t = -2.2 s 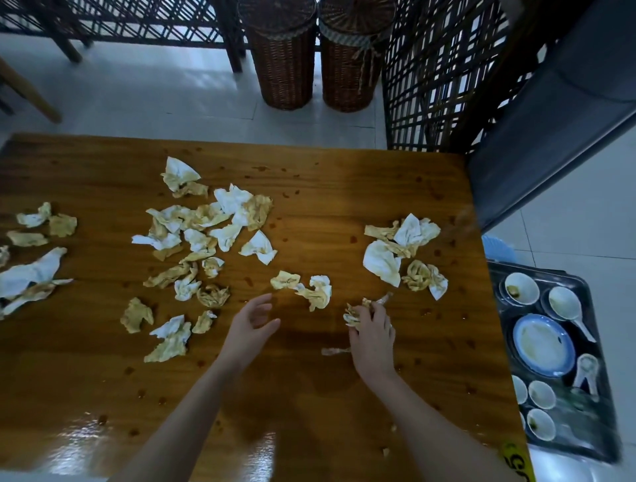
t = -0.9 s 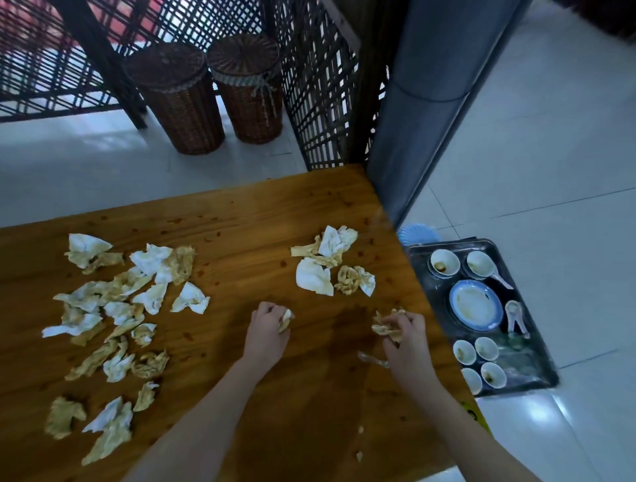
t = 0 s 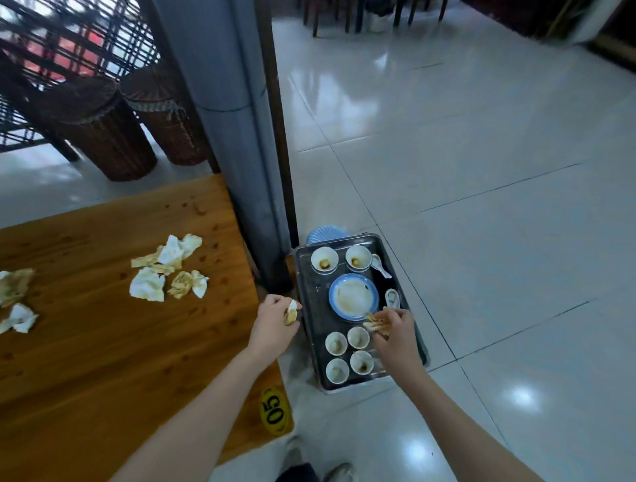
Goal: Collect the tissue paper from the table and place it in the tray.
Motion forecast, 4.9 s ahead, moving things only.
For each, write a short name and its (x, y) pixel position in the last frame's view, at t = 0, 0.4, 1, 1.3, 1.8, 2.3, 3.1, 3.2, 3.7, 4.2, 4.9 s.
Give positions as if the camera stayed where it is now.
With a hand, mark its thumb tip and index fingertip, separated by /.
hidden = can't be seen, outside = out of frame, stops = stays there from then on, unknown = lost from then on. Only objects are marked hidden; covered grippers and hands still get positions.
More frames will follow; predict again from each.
crumpled stained tissue: (377, 323) (382, 311) (374, 292) (367, 302) (352, 303) stops
white and yellow crumpled tissue: (292, 312) (327, 287) (344, 266) (359, 279) hidden hidden hidden hidden hidden hidden hidden
white and brown tissue wad: (164, 285) (164, 285) (164, 285) (164, 285) (164, 285) (164, 285) (164, 285) (164, 285) (164, 285) (154, 292) (202, 263)
left hand: (297, 319)/(299, 303) (334, 296)/(334, 283) (350, 272)/(346, 250) (358, 276)/(337, 243) (312, 284)/(293, 259) (237, 308)/(222, 285) (104, 355)/(90, 329) (98, 358)/(84, 333) (49, 342)/(40, 318) (47, 325)/(46, 303) (162, 271)/(153, 241)
right hand: (376, 335)/(371, 320) (382, 301)/(380, 290) (377, 283)/(374, 263) (384, 277)/(379, 257) (364, 268)/(352, 251) (304, 280)/(291, 260) (198, 300)/(192, 276) (193, 301)/(186, 277) (142, 299)/(162, 259) (155, 295)/(151, 284) (205, 269)/(199, 260)

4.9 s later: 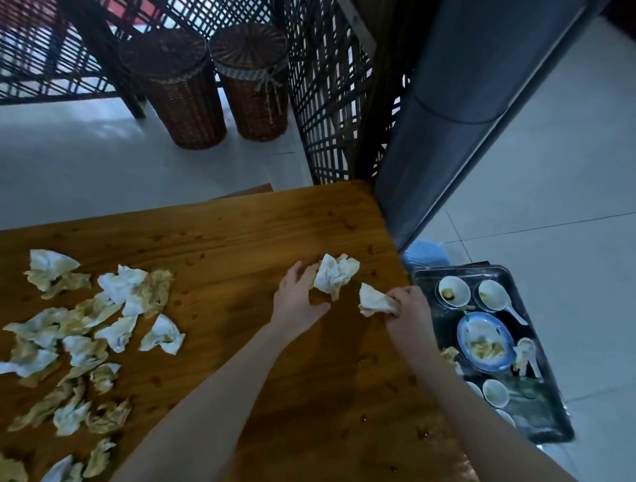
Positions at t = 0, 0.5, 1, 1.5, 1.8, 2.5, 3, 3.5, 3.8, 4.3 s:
white and brown tissue wad: (377, 300) (406, 322) (423, 347) (446, 343) (476, 333) (501, 330) (494, 327) stops
white tissue with stained tail: (335, 273) (347, 274) (342, 291) (358, 289) (385, 293) (443, 303) (479, 299) (497, 317) stops
left hand: (329, 303)/(315, 261) (344, 292)/(351, 263) (323, 297)/(342, 279) (345, 299)/(363, 280) (396, 298)/(401, 286) (478, 306)/(483, 299) (523, 302)/(524, 293) (549, 324)/(530, 279) (511, 312)/(498, 275) (400, 366)/(389, 326)
right hand: (391, 313)/(383, 300) (426, 334)/(417, 317) (441, 364)/(435, 353) (471, 359)/(465, 351) (526, 357)/(515, 348) (561, 344)/(545, 321) (571, 343)/(562, 319) (594, 335)/(582, 313) (573, 324)/(563, 299) (487, 359)/(476, 322)

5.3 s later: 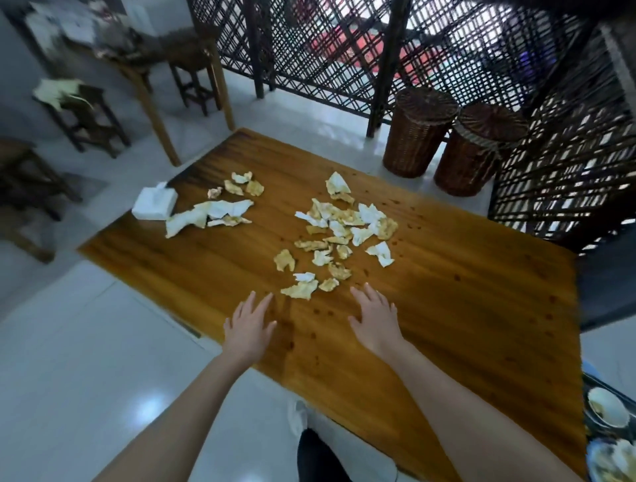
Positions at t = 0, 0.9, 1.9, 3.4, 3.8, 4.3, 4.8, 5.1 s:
white and yellowish tissue bunch: (302, 286) (300, 290) (312, 286) (332, 280) (349, 272) (359, 273) (377, 296) (421, 350)
brown soaked tissue bunch: (284, 260) (284, 260) (285, 261) (306, 239) (325, 255) (334, 246) (359, 249) (396, 287)
left hand: (275, 318)/(269, 290) (244, 264)/(243, 246) (277, 264)/(291, 247) (299, 240)/(309, 237) (318, 262)/(336, 244) (320, 254)/(336, 251) (342, 262)/(364, 256) (376, 294)/(400, 293)
right hand: (350, 314)/(352, 285) (304, 297)/(306, 280) (332, 291)/(325, 283) (330, 289)/(329, 277) (349, 284)/(349, 272) (358, 286)/(355, 276) (371, 308)/(373, 295) (413, 361)/(417, 345)

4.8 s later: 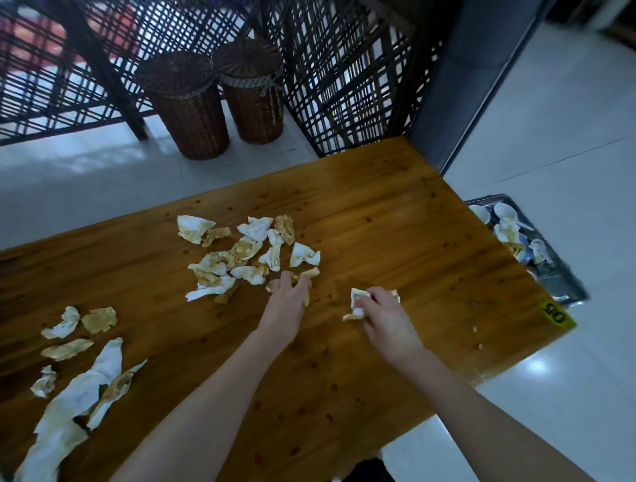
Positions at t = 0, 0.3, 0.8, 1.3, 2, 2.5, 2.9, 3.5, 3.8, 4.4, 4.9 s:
white and yellowish tissue bunch: (359, 304) (430, 311) (612, 331) outside (604, 242) (573, 226) (555, 230) hidden hidden hidden hidden
brown soaked tissue bunch: (303, 279) (362, 281) (505, 291) (540, 268) (530, 236) (509, 243) (515, 247) (510, 252) (510, 252) (510, 252) hidden
left hand: (297, 303)/(310, 280) (356, 302)/(372, 283) (522, 310)/(530, 292) (568, 289)/(583, 277) (555, 239)/(562, 223) (541, 238)/(540, 222) (554, 238)/(525, 214) (526, 221)/(508, 205) (508, 238)/(489, 222) (454, 377)/(422, 359) (395, 440)/(362, 426)
right hand: (365, 318)/(355, 306) (433, 325)/(424, 309) (623, 351)/(611, 336) outside (608, 250)/(599, 240) (581, 237)/(569, 227) (568, 235)/(550, 221) (564, 205)/(546, 198) (553, 211)/(533, 201) (504, 291)/(481, 281) (436, 328)/(414, 320)

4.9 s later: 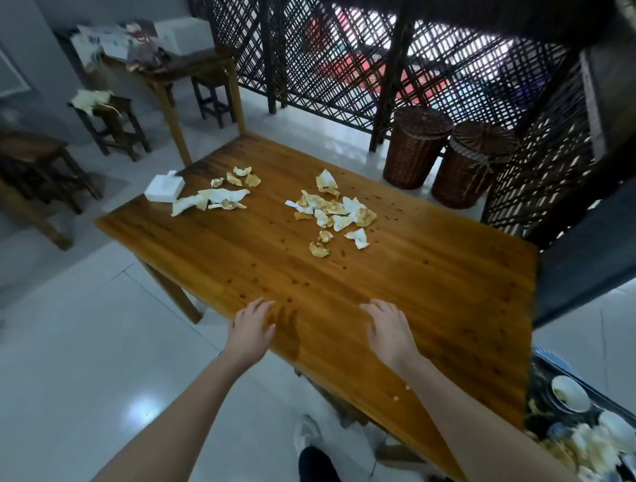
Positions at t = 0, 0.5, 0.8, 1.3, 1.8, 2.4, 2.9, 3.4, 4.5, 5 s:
small brown and white tissue bunch: (319, 249) (319, 249) (319, 249) (315, 250) (315, 250) (339, 233) (353, 235) (350, 241) (365, 260) (359, 256)
small stained white tissue: (323, 218) (323, 218) (323, 218) (323, 218) (323, 218) (323, 218) (323, 218) (323, 218) (337, 232) (335, 228)
left hand: (275, 320)/(272, 299) (246, 254)/(248, 238) (250, 242)/(253, 229) (260, 215)/(267, 205) (266, 213)/(274, 207) (282, 217)/(290, 212) (300, 218)/(307, 213) (303, 217)/(308, 212) (334, 228)/(338, 226) (330, 224)/(344, 220)
right hand: (368, 321)/(360, 300) (329, 255)/(326, 238) (321, 256)/(320, 239) (324, 252)/(322, 228) (318, 255)/(314, 240) (337, 236)/(333, 227) (357, 246)/(353, 229) (353, 251)/(350, 233) (366, 265)/(362, 255) (362, 261)/(358, 250)

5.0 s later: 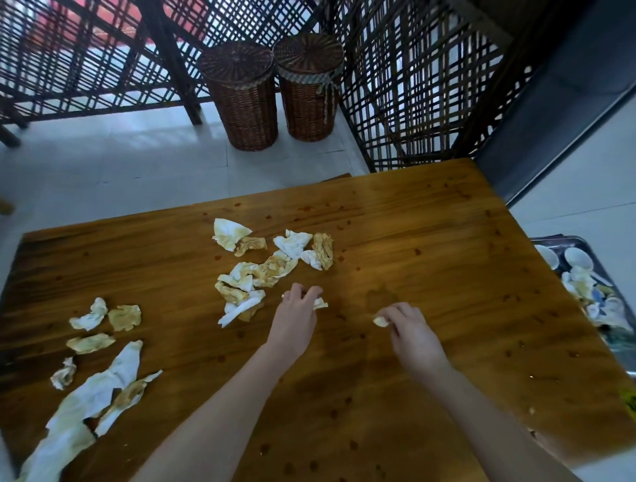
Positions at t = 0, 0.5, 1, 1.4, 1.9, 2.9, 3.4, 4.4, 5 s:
small brown and white tissue bunch: (383, 321) (445, 341) (590, 385) outside outside (611, 299) (600, 312) (600, 312) hidden
small stained white tissue: (317, 302) (393, 329) (564, 373) (631, 365) outside outside outside hidden hidden
left hand: (310, 305)/(321, 285) (388, 332)/(400, 305) (565, 373)/(570, 345) (630, 364)/outside outside outside outside/(627, 259) (598, 366)/(567, 333) outside/(430, 460)
right hand: (394, 326)/(376, 314) (477, 361)/(459, 342) outside outside outside outside outside outside/(630, 306) (530, 383)/(502, 359)

